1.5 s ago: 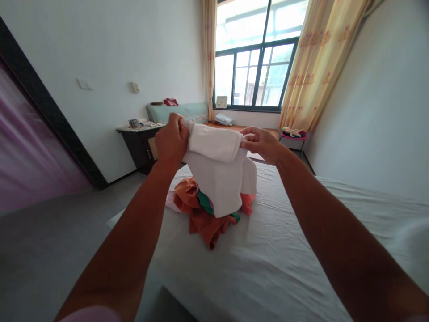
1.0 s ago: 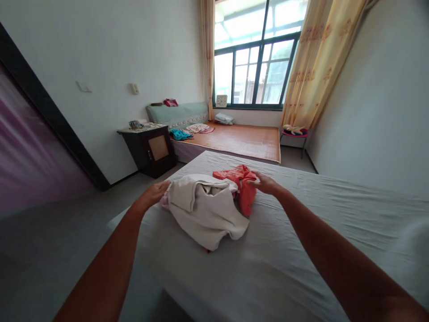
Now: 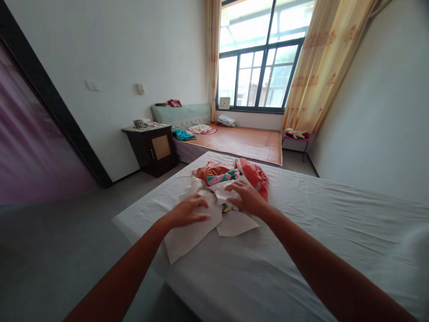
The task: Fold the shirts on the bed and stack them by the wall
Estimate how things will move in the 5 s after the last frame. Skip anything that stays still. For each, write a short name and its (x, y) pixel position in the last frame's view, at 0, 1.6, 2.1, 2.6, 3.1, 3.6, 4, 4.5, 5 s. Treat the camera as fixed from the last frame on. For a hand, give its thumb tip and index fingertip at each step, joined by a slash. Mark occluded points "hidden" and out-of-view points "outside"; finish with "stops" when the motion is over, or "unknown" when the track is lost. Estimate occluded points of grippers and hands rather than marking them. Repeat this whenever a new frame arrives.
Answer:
white shirt: (204, 217) (209, 194) (217, 199) stops
red printed T-shirt: (253, 176) (226, 156) (220, 192) (241, 184) (291, 213) (289, 213) (286, 213) (291, 216) (289, 218)
rust orange shirt: (209, 172) (202, 138) (207, 166) stops
green and pink striped shirt: (223, 177) (197, 171) (181, 189) stops
left hand: (206, 215)/(206, 209) (199, 157)/(207, 159) (217, 181)/(218, 175) (277, 181)/(278, 179) (278, 205)/(280, 203) (279, 213)/(279, 206) stops
right hand: (233, 195)/(229, 189) (230, 145)/(225, 139) (235, 201)/(226, 193) (304, 192)/(284, 193) (353, 222)/(349, 218) (354, 224)/(347, 213) (350, 226)/(344, 216) (347, 225)/(346, 215) (356, 226)/(349, 221)

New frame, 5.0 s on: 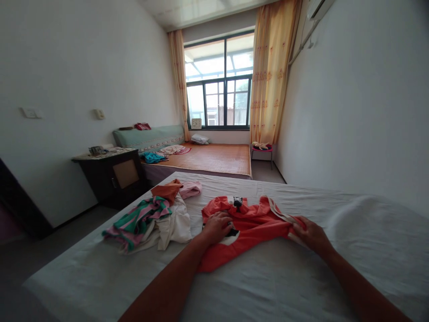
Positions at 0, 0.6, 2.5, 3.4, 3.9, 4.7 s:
red printed T-shirt: (243, 229) (251, 232) (272, 234) (264, 213) (272, 247) (270, 248)
left hand: (233, 226)/(234, 222) (231, 227)/(234, 222) (221, 193)/(229, 191) (220, 218)/(226, 209) (210, 241)/(217, 233) (197, 259)/(205, 249)
right hand: (294, 223)/(291, 220) (301, 232)/(299, 227) (299, 198)/(294, 195) (321, 251)/(303, 240) (337, 263)/(338, 274) (362, 309)/(360, 313)

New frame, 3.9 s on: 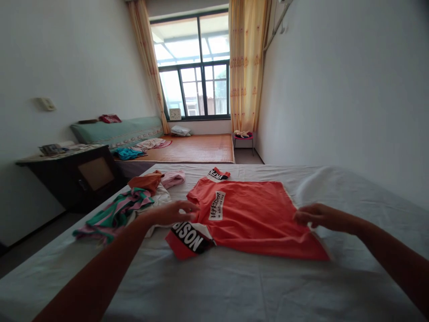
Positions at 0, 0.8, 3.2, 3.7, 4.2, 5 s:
red printed T-shirt: (249, 215) (246, 214) (242, 202) (242, 205) stops
left hand: (193, 219)/(200, 212) (180, 234)/(188, 226) (194, 209)/(197, 195) (184, 217)/(194, 203) (195, 205)/(198, 207) (201, 191)/(199, 191)
right hand: (299, 216)/(300, 225) (314, 244)/(313, 248) (290, 208)/(289, 192) unknown

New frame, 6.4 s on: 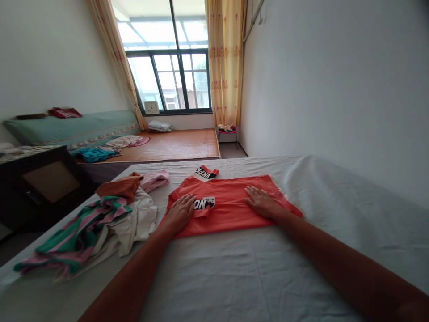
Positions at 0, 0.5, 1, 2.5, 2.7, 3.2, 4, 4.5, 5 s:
red printed T-shirt: (231, 206) (231, 206) (235, 203) (236, 214) (228, 215) (230, 212) (230, 213) (233, 215) (233, 215)
left hand: (194, 206)/(198, 198) (195, 206)/(198, 199) (191, 180)/(190, 181) (184, 227)/(192, 223) (175, 197)/(181, 195) (171, 195)/(175, 193) (172, 201)/(178, 197) (177, 227)/(187, 227) (184, 207)/(188, 206)
right hand: (245, 200)/(245, 190) (265, 196)/(262, 187) (270, 177)/(268, 172) (283, 197)/(274, 197) (250, 199)/(239, 200) (234, 206)/(227, 202) (240, 203)/(234, 197) (214, 226)/(205, 224) (211, 203)/(213, 203)

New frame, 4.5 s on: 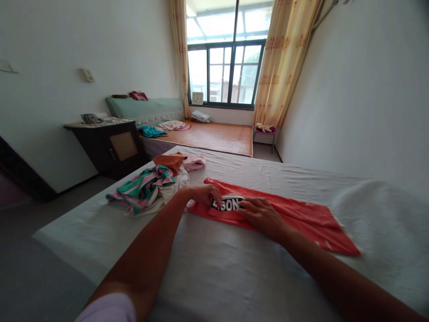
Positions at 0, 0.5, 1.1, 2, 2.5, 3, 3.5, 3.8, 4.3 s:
red printed T-shirt: (268, 215) (268, 215) (271, 214) (258, 210) (258, 209) (249, 208) (242, 206) (242, 207) (238, 204)
left hand: (211, 207)/(220, 210) (219, 192)/(222, 192) (219, 190)/(224, 183) (239, 200)/(241, 195) (239, 199)/(241, 194) (238, 200)/(240, 196) (238, 200)/(240, 195) (238, 199)/(241, 193) (241, 197)/(242, 202)
right hand: (245, 218)/(236, 214) (245, 196)/(246, 197) (243, 205)/(239, 199) (303, 214)/(304, 204) (327, 219)/(337, 216) (297, 203)/(300, 202) (272, 198)/(275, 202) (282, 214)/(291, 216) (267, 196)/(269, 195)

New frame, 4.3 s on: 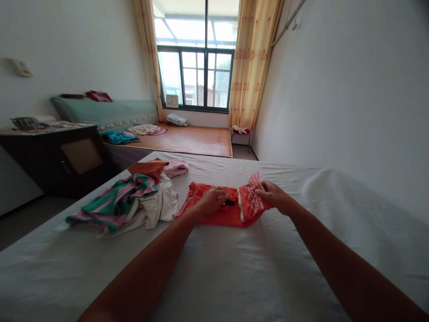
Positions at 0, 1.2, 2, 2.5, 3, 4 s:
red printed T-shirt: (228, 204) (205, 204) (301, 178) (364, 206) (371, 210) (371, 210)
rust orange shirt: (147, 168) (147, 168) (147, 168) (147, 168) (147, 168) (219, 168)
left hand: (229, 196)/(230, 201) (202, 191)/(204, 186) (204, 187)/(204, 185) (206, 190)/(206, 185) (206, 193)/(207, 187) (233, 148)/(232, 149)
right hand: (252, 192)/(254, 190) (214, 194)/(213, 187) (303, 178)/(304, 170) (376, 201)/(374, 189) (301, 193)/(298, 188) (267, 194)/(260, 190)

